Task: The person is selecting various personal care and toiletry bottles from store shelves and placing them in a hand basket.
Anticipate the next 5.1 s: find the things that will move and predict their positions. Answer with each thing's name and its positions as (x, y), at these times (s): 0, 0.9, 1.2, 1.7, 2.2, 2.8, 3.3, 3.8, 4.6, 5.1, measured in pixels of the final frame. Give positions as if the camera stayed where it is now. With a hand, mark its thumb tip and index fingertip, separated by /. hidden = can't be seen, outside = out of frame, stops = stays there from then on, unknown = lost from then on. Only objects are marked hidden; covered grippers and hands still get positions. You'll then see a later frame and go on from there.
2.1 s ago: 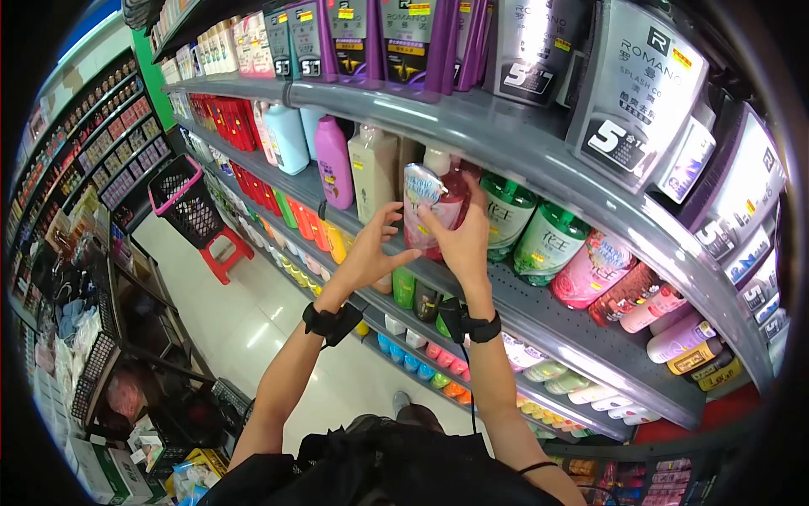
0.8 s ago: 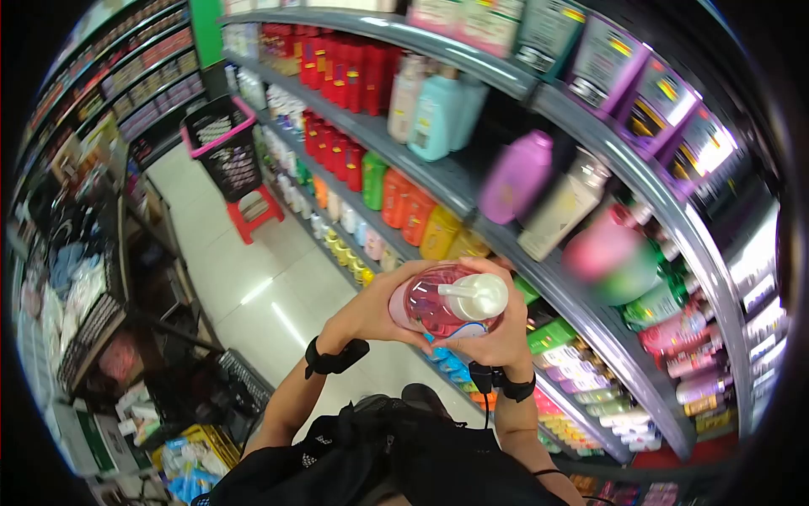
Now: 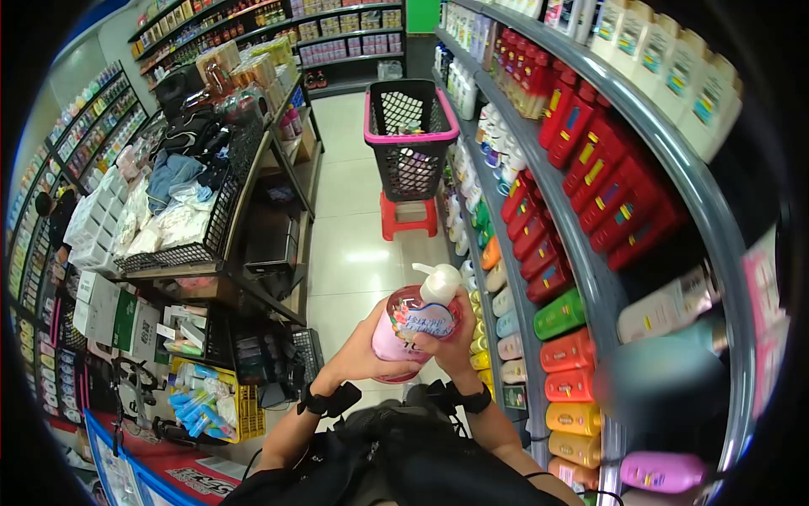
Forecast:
pink-red pump bottle with blue sticker: (413, 326) (366, 151) (350, 132) (335, 93) (349, 79) (362, 72) (382, 75) (383, 95) (385, 116) (386, 121)
left hand: (418, 367)/(410, 293) (346, 133)/(358, 115) (334, 109)/(344, 100) (333, 72)/(339, 70) (336, 60)/(348, 59) (353, 54)/(368, 50) (377, 56)/(392, 56) (386, 70)/(391, 74) (388, 95)/(389, 96) (390, 100)/(391, 100)
right hand: (409, 333)/(435, 283) (348, 109)/(370, 102) (335, 92)/(351, 88) (335, 59)/(347, 59) (349, 45)/(357, 50) (357, 41)/(368, 42) (384, 45)/(390, 50) (385, 74)/(393, 81) (384, 97)/(396, 103) (384, 102)/(394, 112)

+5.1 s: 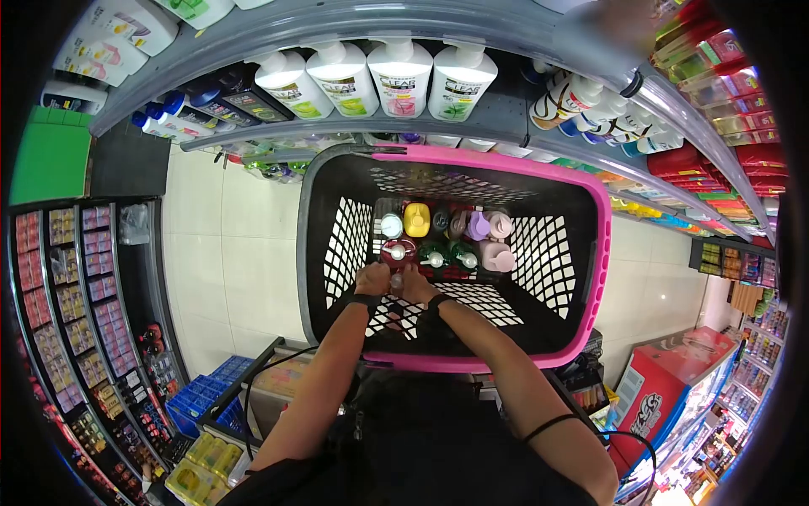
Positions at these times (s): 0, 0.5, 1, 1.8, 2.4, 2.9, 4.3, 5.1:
left hand: (389, 282)/(380, 278) (388, 296)/(384, 290) (365, 316)/(369, 294) (326, 364)/(334, 350) (421, 412)/(429, 393) (560, 443)/(568, 427) (701, 342)/(700, 335) (733, 320)/(732, 315)
right hand: (388, 296)/(407, 270) (394, 305)/(404, 272) (407, 337)/(410, 300) (449, 398)/(455, 377) (523, 424)/(525, 411) (595, 433)/(596, 425) (685, 376)/(684, 372) (724, 343)/(723, 339)

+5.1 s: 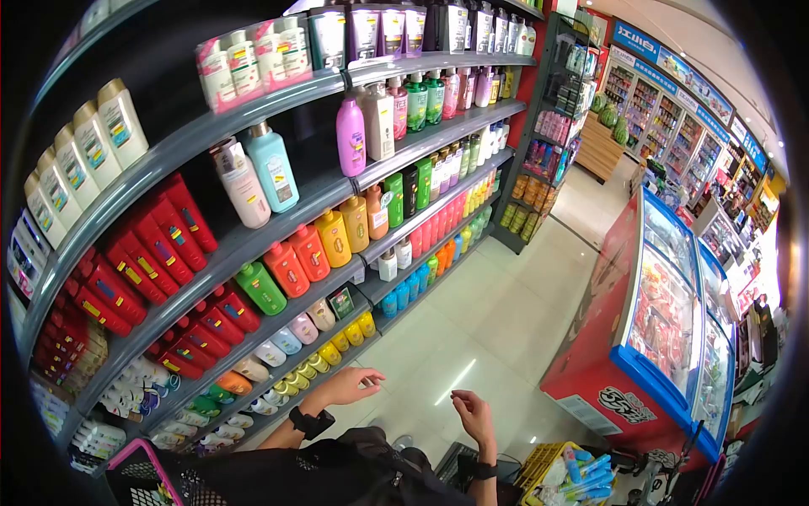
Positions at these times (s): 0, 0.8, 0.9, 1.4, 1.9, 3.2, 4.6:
cream rectangular pump bottle: (379, 124) (379, 124) (379, 124) (379, 124) (379, 124) (390, 131) (452, 172)
left hand: (379, 391)/(383, 381) (420, 227)/(422, 224) (416, 220)/(417, 217) (421, 177)/(414, 169) (422, 134)/(402, 116) (409, 138)/(385, 121) (462, 174)/(439, 163)
right hand: (456, 400)/(454, 394) (472, 243)/(469, 241) (466, 229)/(462, 229) (452, 164)/(446, 161) (421, 98)/(418, 82) (406, 96)/(407, 89) (475, 120)/(465, 122)

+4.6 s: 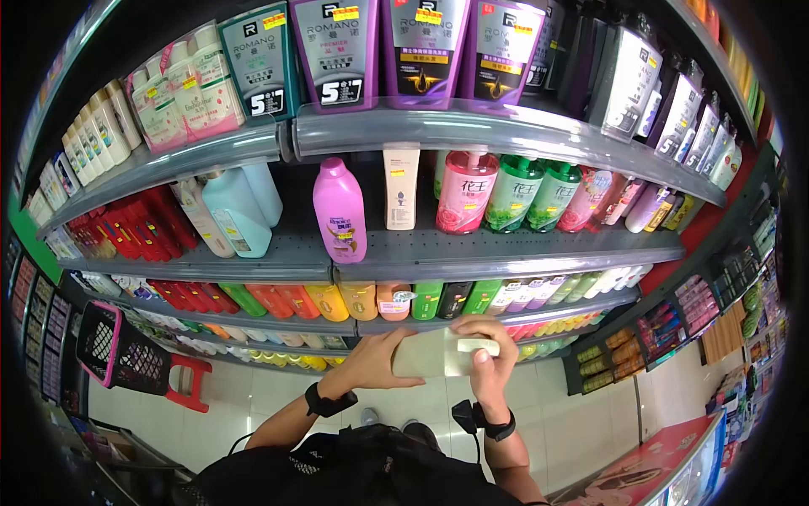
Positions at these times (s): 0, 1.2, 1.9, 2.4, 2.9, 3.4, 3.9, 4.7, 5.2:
cream rectangular pump bottle: (436, 354) (305, 429) (187, 428) (132, 386) (116, 384) (90, 395) (74, 384) (66, 357) (63, 351)
left hand: (421, 381)/(414, 336) (286, 461)/(276, 428) (174, 453)/(166, 431) (123, 398)/(117, 387) (106, 391)/(105, 387) (82, 406)/(82, 399) (66, 390)/(66, 386) (56, 364)/(58, 354) (54, 356)/(55, 342)
right hand: (468, 352)/(466, 329) (275, 430)/(276, 410) (143, 418)/(143, 408) (96, 362)/(98, 360) (85, 363)/(87, 362) (64, 378)/(66, 376) (55, 368)/(57, 367) (49, 341)/(53, 339) (45, 340)/(49, 334)

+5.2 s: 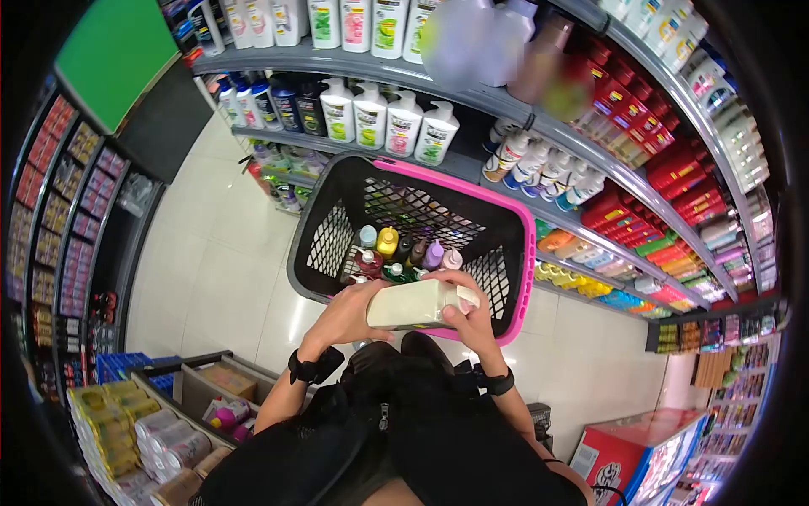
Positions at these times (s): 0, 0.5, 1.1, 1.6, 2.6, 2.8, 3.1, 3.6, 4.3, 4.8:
cream rectangular pump bottle: (415, 305) (436, 292) (445, 269) (456, 284) (429, 282) (419, 281) (410, 280) (394, 289) (397, 291) (404, 291)
left hand: (391, 338)/(393, 290) (422, 313)/(423, 268) (444, 283)/(453, 234) (473, 300)/(463, 269) (425, 283)/(422, 269) (411, 280)/(408, 271) (401, 270)/(401, 269) (386, 283)/(384, 282) (391, 286)/(386, 287) (378, 247)/(378, 248)
right hand: (441, 308)/(437, 277) (475, 281)/(473, 252) (487, 268)/(490, 244) (492, 283)/(494, 258) (432, 270)/(437, 252) (419, 269)/(423, 254) (409, 273)/(415, 260) (399, 285)/(396, 267) (404, 293)/(400, 274) (434, 255)/(434, 250)

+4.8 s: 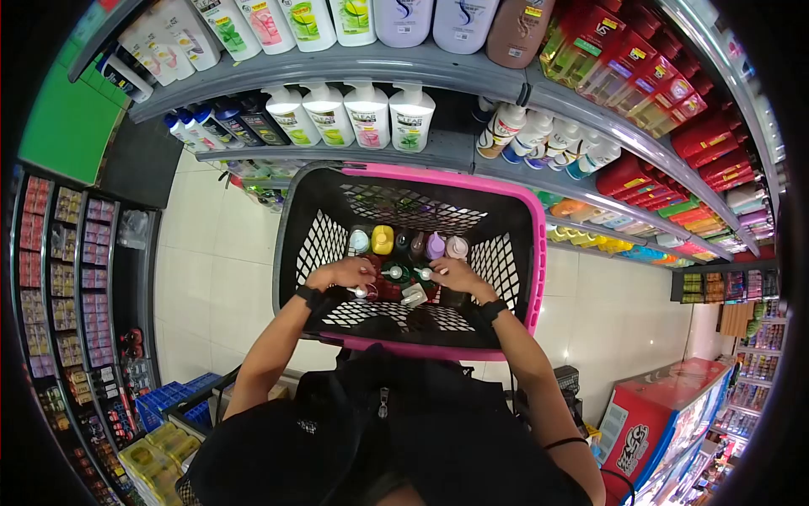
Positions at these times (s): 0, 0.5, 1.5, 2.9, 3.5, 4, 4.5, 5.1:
left hand: (368, 278)/(369, 275) (327, 289)/(327, 277) (319, 316)/(317, 308) (332, 314)/(331, 297) (405, 271)/(404, 259) (420, 265)/(418, 250) (404, 260)/(399, 248) (401, 257)/(390, 240)
right hand: (433, 273)/(434, 264) (449, 292)/(452, 284) (446, 329)/(450, 326) (441, 308)/(445, 301) (443, 246)/(444, 243) (438, 248)/(442, 248) (413, 240)/(412, 233) (408, 234)/(400, 224)

